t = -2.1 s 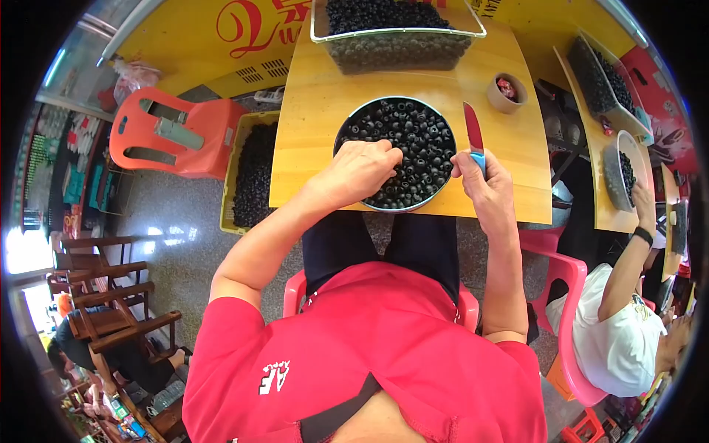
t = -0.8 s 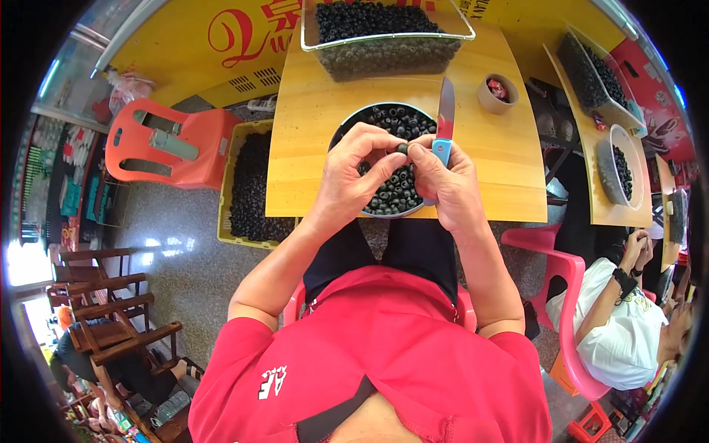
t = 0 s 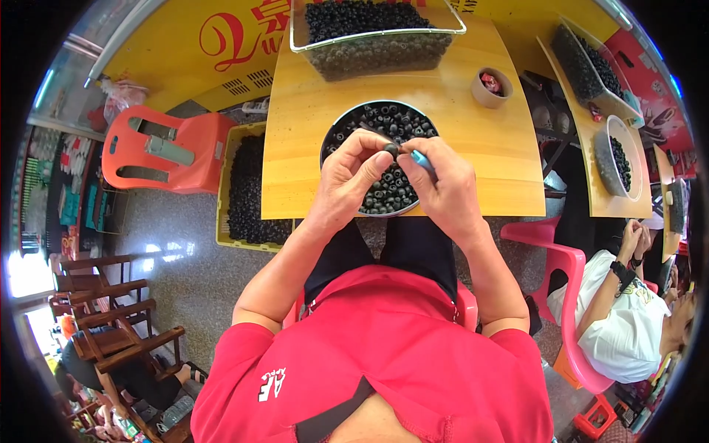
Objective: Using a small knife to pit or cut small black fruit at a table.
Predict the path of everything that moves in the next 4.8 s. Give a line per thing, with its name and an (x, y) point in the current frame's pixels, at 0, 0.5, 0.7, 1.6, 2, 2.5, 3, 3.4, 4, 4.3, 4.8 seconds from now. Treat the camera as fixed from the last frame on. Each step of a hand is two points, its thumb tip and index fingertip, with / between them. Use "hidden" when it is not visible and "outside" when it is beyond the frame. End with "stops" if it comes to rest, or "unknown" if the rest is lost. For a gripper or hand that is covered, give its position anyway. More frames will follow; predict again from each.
small knife with blue handle: (407, 151) (404, 155) (404, 158) (415, 140) (451, 140) (463, 147) (456, 147) (458, 148) (440, 141) (438, 146) (436, 147)
small black fruit: (391, 150) (394, 153) (392, 154) (346, 157) hidden hidden hidden hidden hidden hidden hidden
small black fruit: hidden hidden hidden hidden hidden hidden hidden (405, 149) (403, 152) (403, 159) (404, 164)
left hand: (388, 157)/(391, 150) (390, 158)/(393, 148) (390, 163)/(392, 152) (338, 167)/(337, 149) (233, 182)/(224, 178) (386, 148)/(393, 137) (385, 150)/(388, 138) (398, 157)/(402, 146) (399, 162)/(402, 148) (402, 168)/(404, 156) (405, 174)/(404, 162)
right hand: (407, 156)/(412, 147) (412, 161)/(414, 149) (413, 162)/(413, 150) (403, 153)/(396, 164) (438, 146)/(430, 156) (448, 155)/(441, 162) (442, 155)/(435, 162) (442, 156)/(435, 162) (413, 154)/(413, 150) (413, 155)/(417, 145) (415, 155)/(411, 142)

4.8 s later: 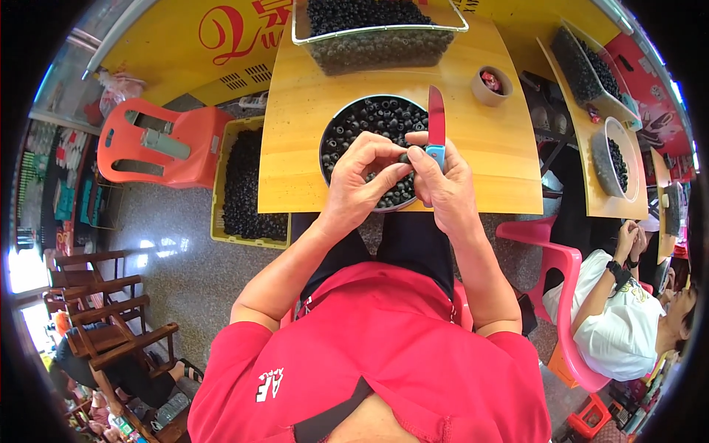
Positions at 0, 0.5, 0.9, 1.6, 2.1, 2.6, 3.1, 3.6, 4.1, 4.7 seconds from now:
small knife with blue handle: (436, 142) (412, 158) (410, 161) (430, 146) (463, 141) (459, 146) (454, 145) (431, 133) (428, 135) (432, 131)
small black fruit: (404, 158) (397, 151) (399, 156) (400, 161) (247, 148) hidden hidden hidden hidden hidden
small black fruit: hidden hidden hidden hidden hidden hidden (385, 143) (389, 151) (391, 151) (393, 155)
left hand: (405, 169)/(404, 156) (394, 160)/(396, 151) (394, 163)/(397, 152) (392, 172)/(399, 152) (250, 154)/(244, 149) (325, 141)/(326, 130) (381, 153)/(381, 142) (387, 162)/(390, 141) (391, 162)/(390, 143) (393, 165)/(394, 153)
right hand: (415, 149)/(411, 136) (415, 163)/(417, 152) (419, 164)/(419, 153) (409, 160)/(407, 160) (444, 149)/(436, 152) (443, 152)/(435, 156) (438, 153)/(430, 156) (403, 147)/(401, 146) (401, 151)/(402, 149) (410, 146)/(407, 153)

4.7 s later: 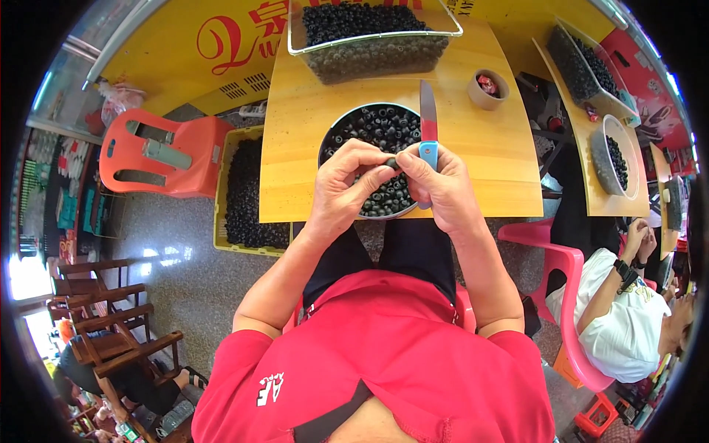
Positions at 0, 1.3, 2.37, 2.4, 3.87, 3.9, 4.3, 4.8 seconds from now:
small knife with blue handle: (429, 138) (412, 152) (435, 158) (434, 158) (430, 146) (429, 148) (428, 145) (400, 168)
left hand: (391, 174)/(392, 162) (378, 183)/(380, 164) (341, 157)/(344, 150) (340, 157)/(342, 151) (391, 172)/(394, 158) (390, 172)/(392, 159) (387, 173)/(389, 162) (384, 172)/(385, 160)
right hand: (407, 154)/(404, 161) (390, 166)/(390, 173) (429, 167)/(428, 159) (428, 166)/(427, 158) (407, 158)/(404, 158) (405, 159)/(403, 158) (407, 160)/(403, 164) (407, 173)/(408, 161)

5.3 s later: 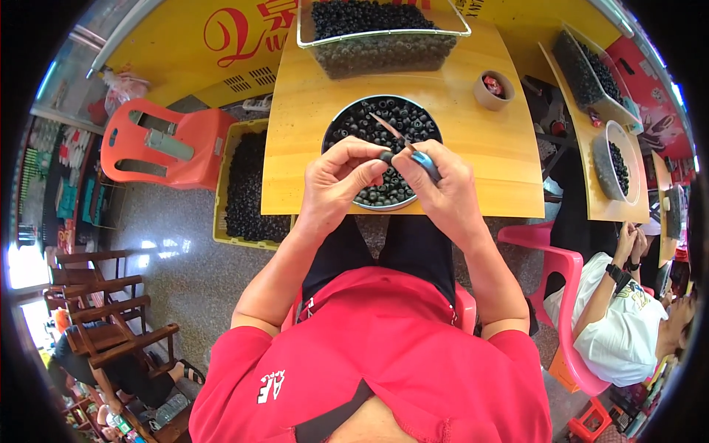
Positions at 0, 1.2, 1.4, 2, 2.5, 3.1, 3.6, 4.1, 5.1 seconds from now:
small knife with blue handle: (411, 150) (441, 152) (439, 149) (434, 151) (435, 143) (428, 143) (405, 161) (416, 152) (438, 145)
small black fruit: hidden hidden hidden (389, 145) (399, 152) (397, 156) (393, 158) (389, 162) (276, 145)
left hand: (380, 165)/(382, 152) (309, 163)/(312, 153) (363, 179)/(368, 171) (382, 148)/(390, 138) (393, 158)/(397, 144) (390, 165)/(394, 154) (387, 163)/(390, 154) (383, 172)/(387, 158) (278, 156)/(275, 145)
right hand: (403, 161)/(407, 159) (431, 158)/(428, 164) (428, 158)/(426, 164) (417, 162)/(416, 163) (408, 160)/(407, 151) (411, 155)/(412, 152) (411, 167)/(413, 158) (403, 163)/(406, 162) (422, 154)/(415, 162)

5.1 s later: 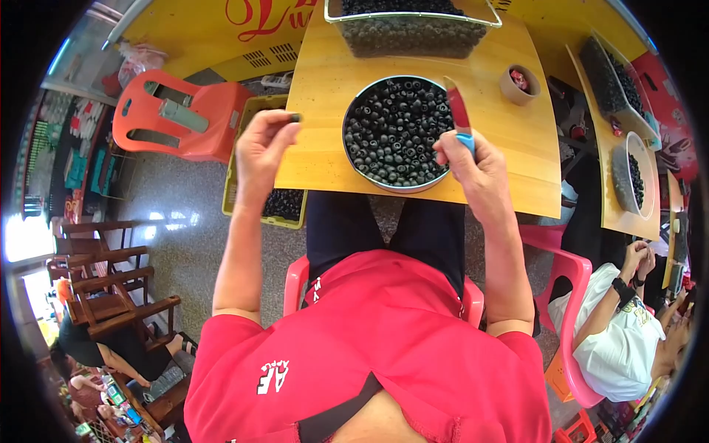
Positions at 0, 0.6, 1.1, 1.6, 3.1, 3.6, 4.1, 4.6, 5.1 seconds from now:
small knife with blue handle: (463, 131) (465, 138) (461, 141) (464, 142) (458, 122) (458, 124) (460, 124) (427, 144) (431, 136)
small black fruit: hidden hidden hidden hidden (421, 133) (417, 138) (415, 140) (414, 136) (418, 165)
left hand: (296, 128)/(294, 118) (342, 166)/(367, 152) (353, 178)/(361, 171) (359, 179)/(371, 176) (415, 144)/(421, 125) (414, 152)/(413, 134) (410, 149)/(410, 136) (408, 142)/(410, 135) (408, 164)/(413, 153)
right hand: (446, 138)/(438, 146) (453, 144)/(446, 150) (448, 149)/(443, 154) (450, 150)/(446, 156) (429, 136)/(429, 132) (427, 138)/(425, 137) (432, 137)/(424, 137) (428, 150)/(431, 141) (436, 145)/(438, 137)

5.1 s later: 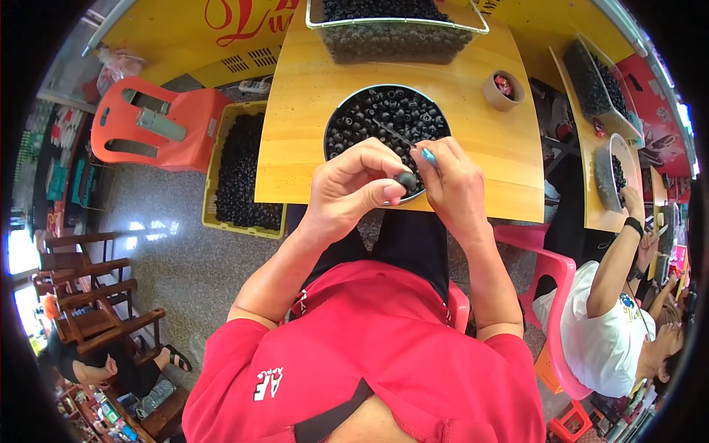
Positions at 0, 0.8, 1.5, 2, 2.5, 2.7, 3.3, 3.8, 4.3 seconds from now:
small knife with blue handle: (417, 147) (407, 162) (408, 156) (429, 144) (432, 143) (465, 147) (462, 150) (450, 154) (443, 137)
small black fruit: (405, 181) (390, 148) (391, 149) (391, 159) (384, 160) (274, 131) hidden hidden hidden
left hand: (395, 180)/(401, 168) (381, 156)/(387, 144) (379, 155)/(381, 148) (383, 170)/(388, 158) (371, 167)/(376, 153) (272, 144)/(267, 133) (368, 180)/(366, 172) (386, 171)/(385, 167) (395, 156)/(400, 145)
right hand: (422, 156)/(424, 148) (409, 165)/(413, 159) (413, 162)/(416, 152) (420, 155)/(423, 150) (409, 155)/(404, 159) (439, 151)/(433, 153) (441, 158)/(439, 159) (431, 162)/(426, 163) (416, 147)/(409, 149)

